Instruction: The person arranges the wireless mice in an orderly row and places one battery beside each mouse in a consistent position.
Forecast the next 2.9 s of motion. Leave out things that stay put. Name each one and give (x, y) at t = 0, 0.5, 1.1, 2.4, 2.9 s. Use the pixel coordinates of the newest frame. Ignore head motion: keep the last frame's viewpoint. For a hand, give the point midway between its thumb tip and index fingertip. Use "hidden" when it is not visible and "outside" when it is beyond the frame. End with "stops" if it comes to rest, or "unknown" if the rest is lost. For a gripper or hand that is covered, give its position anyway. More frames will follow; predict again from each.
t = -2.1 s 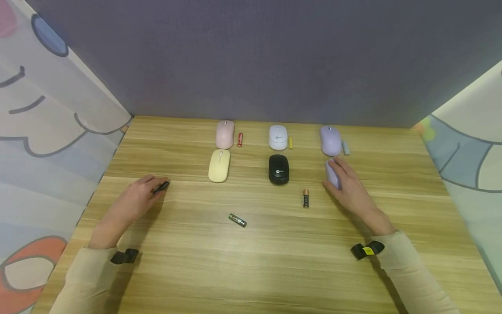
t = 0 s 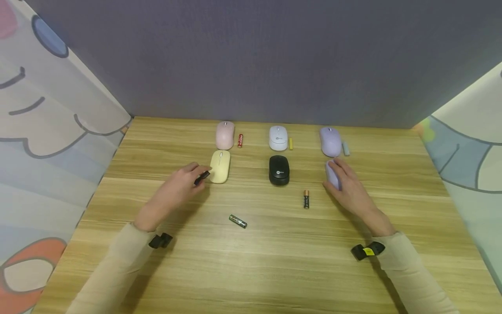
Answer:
black and blue battery: (202, 177) (221, 176) hidden (238, 175) (238, 175)
left hand: (203, 177) (223, 175) (240, 180) stops

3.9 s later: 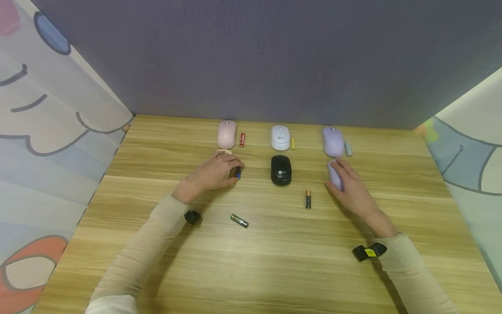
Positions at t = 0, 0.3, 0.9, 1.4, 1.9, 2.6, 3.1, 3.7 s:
left hand: (239, 174) (239, 174) (238, 175) (238, 174) (234, 170) (229, 168) stops

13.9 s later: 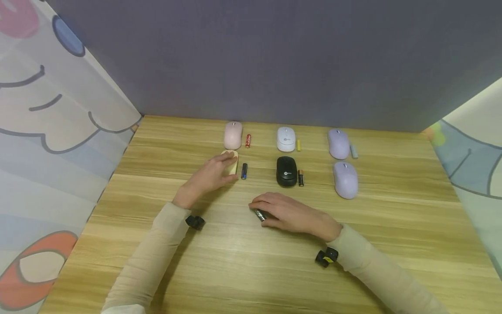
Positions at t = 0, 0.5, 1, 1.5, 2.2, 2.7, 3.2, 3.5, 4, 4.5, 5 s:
green and silver battery: (259, 214) (275, 204) (294, 192) (317, 185) (348, 176) (361, 176) (363, 179) stops
right hand: (254, 219) (271, 208) (292, 196) (317, 187) (349, 180) (364, 179) stops

